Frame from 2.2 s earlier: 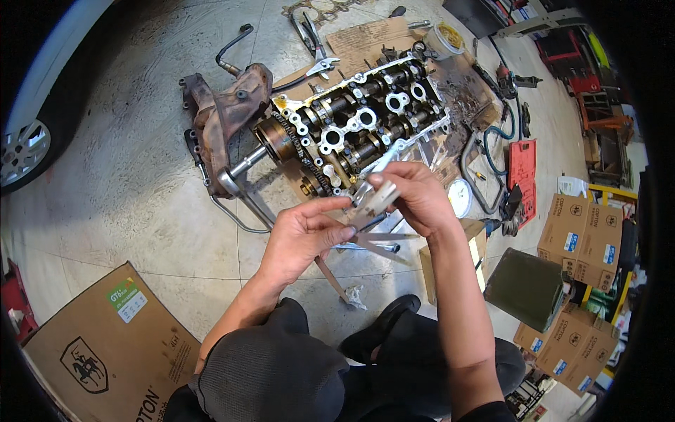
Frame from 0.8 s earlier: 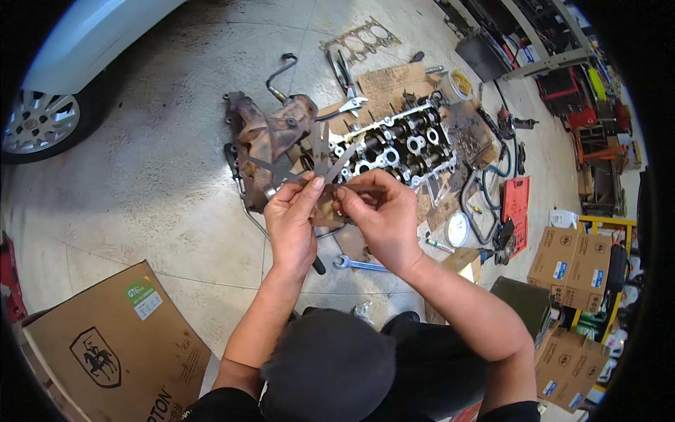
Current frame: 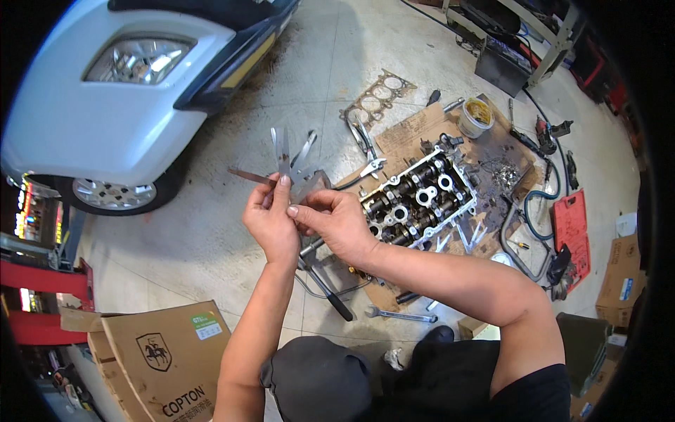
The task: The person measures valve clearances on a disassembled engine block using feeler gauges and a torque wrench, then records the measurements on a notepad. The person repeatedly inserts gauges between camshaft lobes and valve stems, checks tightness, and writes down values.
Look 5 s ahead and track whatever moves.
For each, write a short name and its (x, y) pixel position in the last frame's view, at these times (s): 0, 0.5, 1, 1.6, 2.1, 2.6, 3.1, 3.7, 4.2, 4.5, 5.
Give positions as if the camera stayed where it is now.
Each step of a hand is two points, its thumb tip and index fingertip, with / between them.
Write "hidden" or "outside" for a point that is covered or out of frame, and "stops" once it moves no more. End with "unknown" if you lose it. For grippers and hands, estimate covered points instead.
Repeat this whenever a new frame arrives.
fanned set of feeler gauges: (284, 174) (279, 162) (302, 247) (298, 274) (249, 295) (249, 285) (339, 270) (361, 283) (350, 280) (343, 288) (330, 292)
single feeler gauge blade: hidden (360, 165) (484, 254) stops
single feeler gauge blade: hidden hidden (439, 252) (439, 252) (437, 259) (434, 267) (430, 277) (380, 250) (380, 249) (440, 178) hidden
left hand: (284, 181)/(282, 179) (279, 173)/(275, 171) (297, 244)/(293, 238) (293, 272)/(287, 265) (253, 300)/(252, 289) (254, 279)/(250, 268) (335, 272)/(335, 265) (359, 288)/(359, 283) (347, 286)/(349, 283) (337, 290)/(339, 287) (329, 289)/(326, 288)
right hand: (298, 210)/(299, 216) (358, 183)/(354, 200) (485, 254)/(486, 258) (448, 252)/(451, 251) (433, 271)/(431, 270) (424, 281)/(424, 277) (432, 269)/(436, 272) (380, 260)/(379, 265) (374, 267)/(373, 266) (440, 184)/(438, 181) (418, 206)/(417, 204)

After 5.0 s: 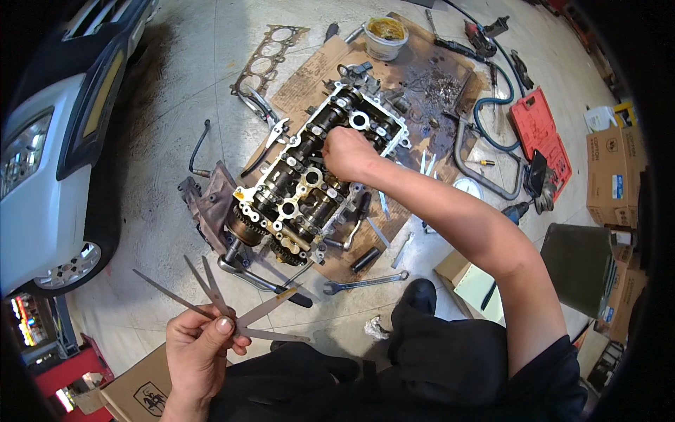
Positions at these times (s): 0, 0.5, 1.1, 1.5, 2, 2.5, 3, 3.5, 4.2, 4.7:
fanned set of feeler gauges: (229, 319) (225, 323) (233, 315) (232, 316) (232, 311) (236, 313) (221, 323) (218, 316) (212, 174) (250, 154)
left hand: (223, 317)/(225, 314) (219, 322)/(220, 321) (229, 315)/(229, 313) (227, 318)/(229, 315) (226, 314)/(230, 307) (231, 313)/(233, 310) (217, 322)/(215, 320) (209, 313)/(209, 309) (207, 182)/(211, 182) (250, 156)/(251, 159)
right hand: (337, 158)/(337, 156) (332, 174)/(332, 165) (323, 167)/(325, 161) (329, 164)/(326, 154) (329, 170)/(328, 162) (323, 167)/(324, 170) (331, 173)/(329, 160) (321, 171)/(318, 160) (328, 170)/(327, 164) (331, 179)/(329, 170)

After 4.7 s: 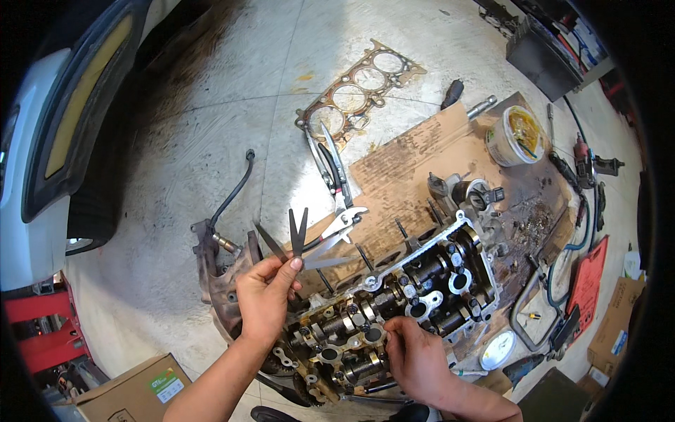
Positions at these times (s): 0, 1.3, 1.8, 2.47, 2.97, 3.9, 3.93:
fanned set of feeler gauges: (297, 253) (305, 244) (472, 418) outside outside outside outside
single feeler gauge blade: hidden (477, 374) outside outside outside outside outside
left hand: (297, 261)/(297, 259) (304, 255)/(307, 259) outside/(463, 417) outside outside outside outside
right hand: (392, 338)/(394, 326) (461, 401)/(474, 369) outside outside outside outside outside

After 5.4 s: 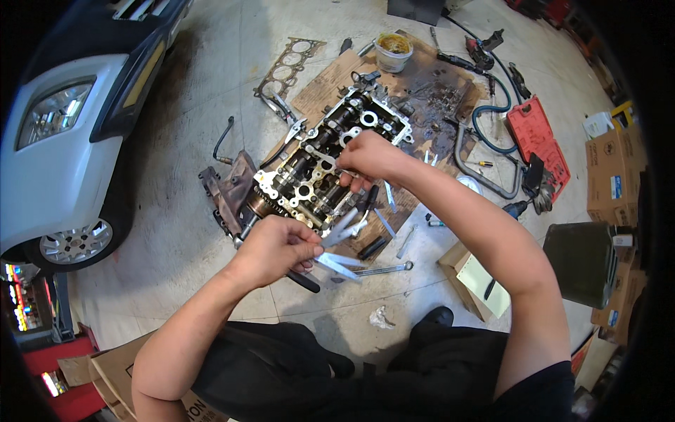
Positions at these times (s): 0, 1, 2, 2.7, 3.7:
fanned set of feeler gauges: (325, 253) (429, 283) (477, 265) (474, 234) (470, 234)
black pen: (489, 288) (489, 288) (535, 283) (501, 289) (497, 287)
left hand: (320, 255)/(319, 252) (428, 279)/(425, 280) (475, 261)/(471, 265) (472, 233)/(474, 235) (467, 234)/(469, 235)
right hand: (338, 165)/(342, 173) (496, 273)/(502, 273) (528, 278)/(531, 273) (495, 273)/(499, 273) (491, 271)/(494, 272)

